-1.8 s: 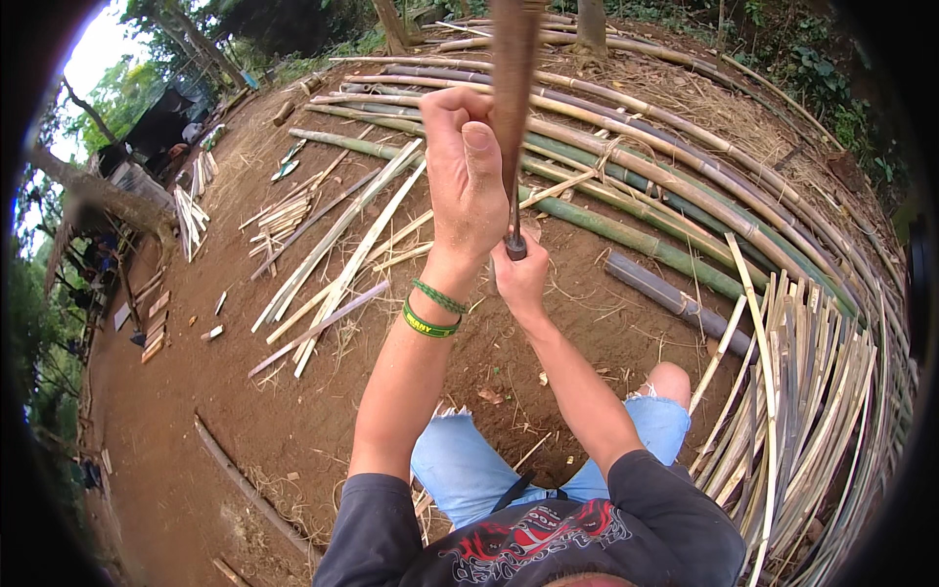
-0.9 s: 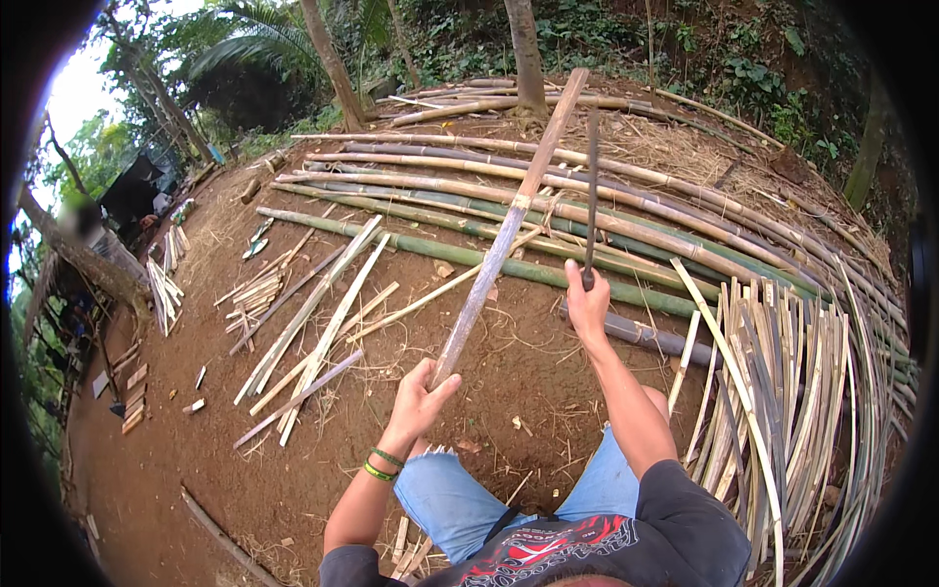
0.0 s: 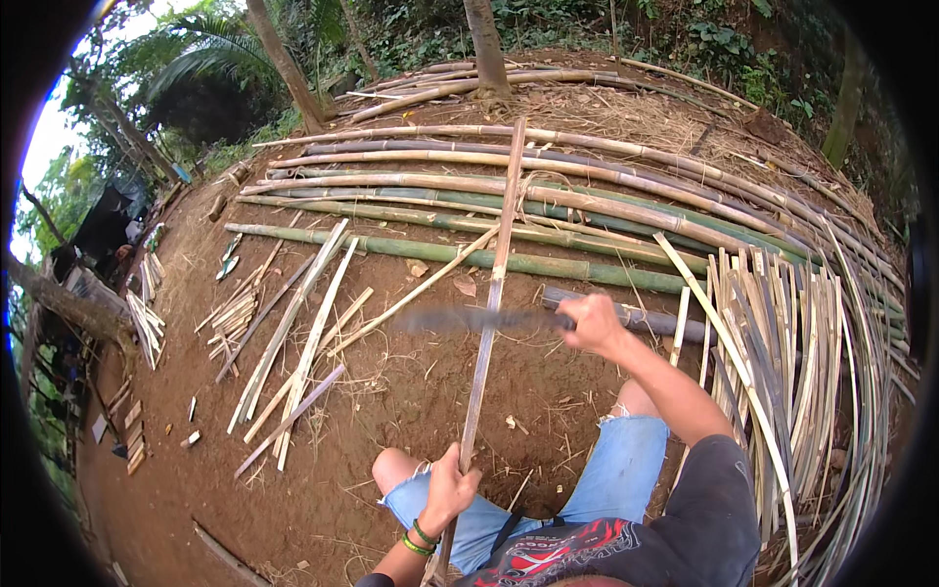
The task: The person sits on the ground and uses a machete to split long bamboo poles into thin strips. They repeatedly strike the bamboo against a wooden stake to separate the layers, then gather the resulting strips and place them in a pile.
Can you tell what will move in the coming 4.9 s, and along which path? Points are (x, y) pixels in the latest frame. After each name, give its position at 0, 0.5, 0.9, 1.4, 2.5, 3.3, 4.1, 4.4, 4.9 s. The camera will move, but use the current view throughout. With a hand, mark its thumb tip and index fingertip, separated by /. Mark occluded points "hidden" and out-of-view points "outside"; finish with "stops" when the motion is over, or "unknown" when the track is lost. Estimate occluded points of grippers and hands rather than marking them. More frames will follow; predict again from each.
machete: (496, 318) (584, 213) (588, 217) (564, 239) (470, 367) (486, 357) (525, 300) (534, 314) (525, 357)
wide brown and purple bamboo slat: (493, 301) (524, 341) (505, 324) (539, 329) (501, 320) (493, 334) (498, 361) (516, 391) (515, 407)
left hand: (475, 471)/(463, 468) (474, 514)/(463, 513) (485, 490)/(459, 498) (493, 487)/(472, 497) (483, 409)/(493, 422) (481, 453)/(486, 471) (476, 474)/(481, 489) (488, 465)/(487, 486) (501, 452)/(486, 445)
right hand: (565, 314)/(573, 313) (614, 267)/(622, 269) (580, 288)/(579, 296) (544, 312)/(549, 320) (515, 385)/(545, 380) (541, 351)/(568, 347) (564, 344)/(589, 344) (558, 350)/(583, 365) (515, 397)/(519, 411)

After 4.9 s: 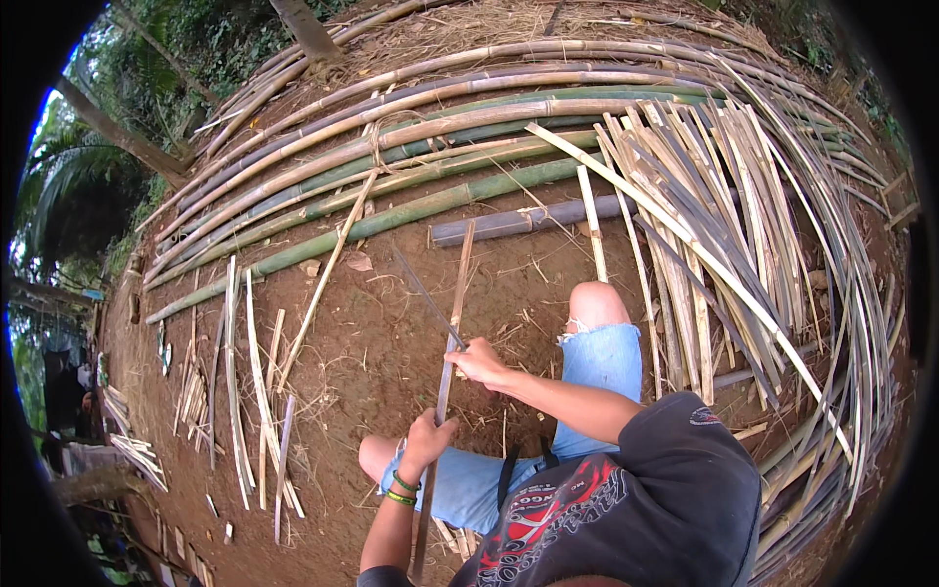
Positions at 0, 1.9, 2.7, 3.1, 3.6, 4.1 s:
machete: (437, 311) hidden (469, 323) (480, 309) (431, 320) (438, 320)
wide brown and purple bamboo slat: (448, 367) (338, 347) (321, 342) (308, 343) (297, 328) (287, 342)
left hand: (455, 417)/(439, 415) (198, 448)/(232, 401) (185, 422)/(221, 381) (184, 403)/(218, 365) (187, 353)/(221, 340) (183, 373)/(223, 366)
right hand: (446, 355)/(457, 366) (460, 346)/(478, 378) (487, 334)/(504, 361) (498, 328)/(509, 358) (452, 339)/(469, 370) (460, 338)/(480, 365)

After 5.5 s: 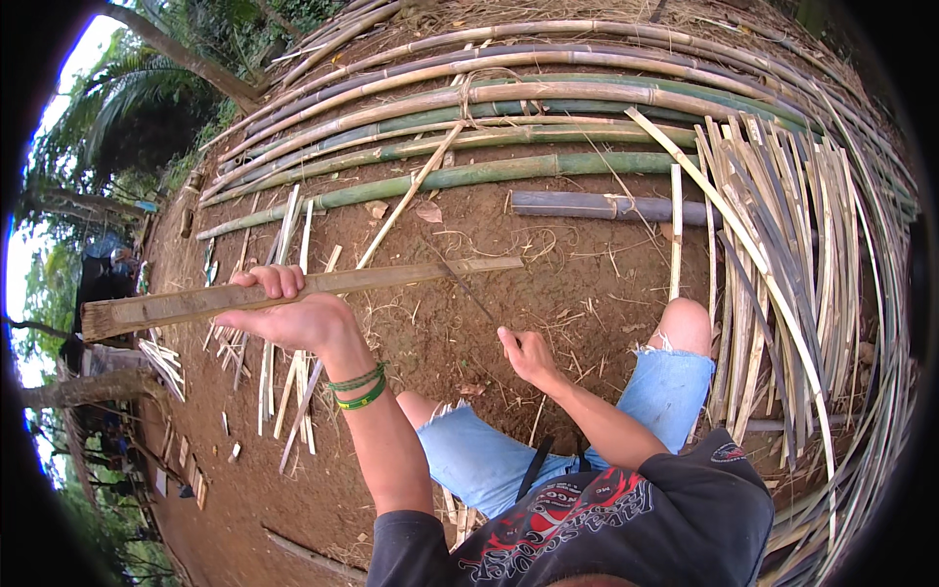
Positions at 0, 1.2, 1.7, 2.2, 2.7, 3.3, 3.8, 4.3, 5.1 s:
machete: (478, 304) (510, 270) (532, 276) (533, 273) (429, 207) (406, 221) (449, 216) (396, 204) (558, 296)
wide brown and purple bamboo slat: (335, 282) (356, 253) (355, 240) (309, 262) (313, 244) (300, 217) (435, 129) (412, 207) (427, 280)
left hand: (213, 327)/(250, 276) (224, 284)/(254, 239) (224, 271)/(258, 233) (221, 263)/(249, 246) (242, 297)/(272, 232) (228, 328)/(279, 258) (87, 431)/(65, 356) (392, 366)/(364, 352) (436, 391)/(427, 394)
right hand: (501, 329)/(513, 357) (524, 299)/(533, 336) (540, 300)/(553, 327) (539, 292)/(550, 317) (439, 261)/(442, 244) (436, 278)/(435, 269) (448, 238)/(457, 239) (397, 194)/(411, 221) (565, 345)/(584, 317)

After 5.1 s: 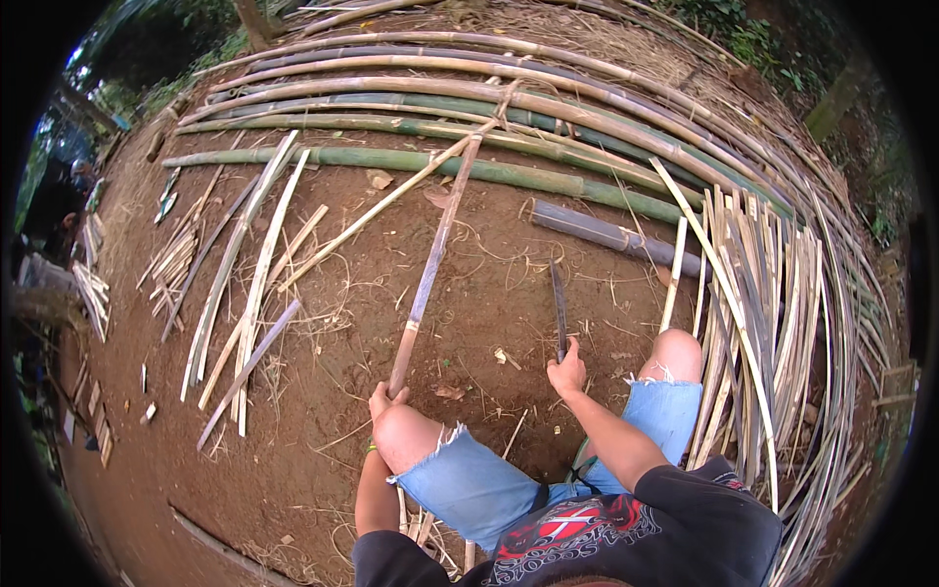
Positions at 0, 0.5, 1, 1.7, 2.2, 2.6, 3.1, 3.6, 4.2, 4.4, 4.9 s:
machete: (560, 311) (568, 338) (568, 338) (568, 338) (568, 338) (558, 334) (568, 333) (615, 314) (528, 435) (546, 401) (555, 380)
wide brown and purple bamboo slat: (433, 264) (460, 257) stops
bamboo slat with gray-green and pale sides: (673, 279) (673, 279) (679, 323) (623, 254) (564, 291) (557, 290) (555, 313) (573, 330) (604, 341) (616, 329) (613, 322)
left hand: (407, 390)/(394, 392) (413, 391)/(404, 382) (413, 307)/(408, 307) (561, 362)/(567, 370) (511, 353)/(541, 363) (498, 362)/(517, 366) (496, 374)/(506, 389) (518, 388)/(525, 409) (520, 411)/(530, 431) (532, 413)/(540, 435) (530, 408)/(538, 433)
right hand: (553, 362)/(575, 337) (583, 367)/(604, 350) (652, 390)/(661, 380) (603, 278)/(604, 270) (544, 388)/(565, 378) (552, 387)/(562, 375) (558, 372)/(570, 377) (613, 369)/(609, 382) (578, 454)/(589, 452) (584, 425)/(597, 424) (591, 411)/(602, 413)

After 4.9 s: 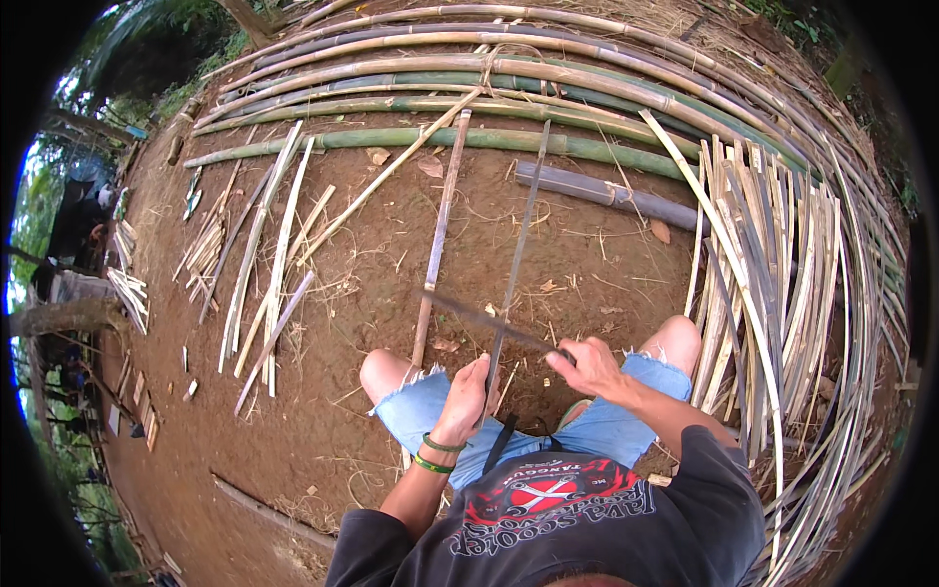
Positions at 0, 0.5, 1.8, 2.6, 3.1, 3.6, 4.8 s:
machete: (502, 327) (527, 315) (510, 321) (567, 230) (453, 429) (449, 395) (467, 308)
bamboo slat with gray-green and pale sides: (515, 271) (523, 273) (511, 278) (496, 318) (477, 344) (466, 346) (452, 319)
left hand: (484, 354)/(492, 377) (495, 357)/(502, 379) (478, 367)/(486, 392) (439, 433)/(441, 459) (403, 480)/(409, 504) (373, 461)/(408, 470) (286, 520)/(363, 469)
right hand: (549, 361)/(567, 363) (565, 337)/(582, 346) (555, 334)/(577, 331) (588, 248)/(604, 265) (516, 443)/(540, 436) (509, 422)/(526, 419) (520, 387)/(513, 402)

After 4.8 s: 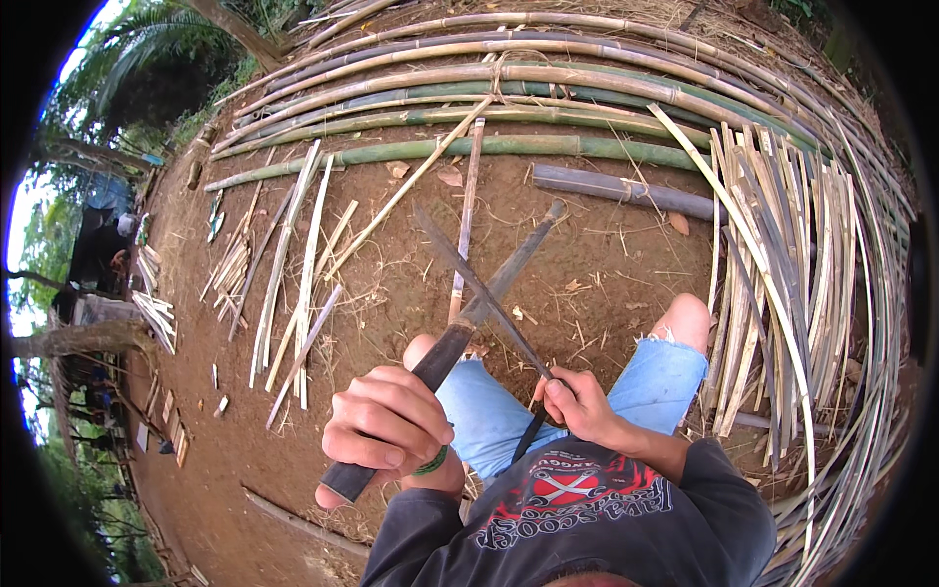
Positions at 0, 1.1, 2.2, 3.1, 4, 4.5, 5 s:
machete: (491, 305) (455, 354) hidden hidden (461, 339) (514, 279) (545, 242)
bamboo slat with gray-green and pale sides: (477, 311) (490, 313) (494, 296) (486, 291) (465, 312) (459, 292) (445, 286)
left hand: (319, 510)/(395, 457) (365, 534)/(417, 467) (347, 526)/(399, 460) (317, 503)/(362, 438) (255, 535)/(303, 486) (225, 499)/(285, 446) (209, 479)/(267, 428)
right hand: (548, 382)/(542, 398) (531, 392)/(541, 397) (557, 322)/(562, 346) (579, 269)/(581, 302) (525, 370)/(534, 375) (555, 298)/(559, 319) (562, 275)/(564, 300)

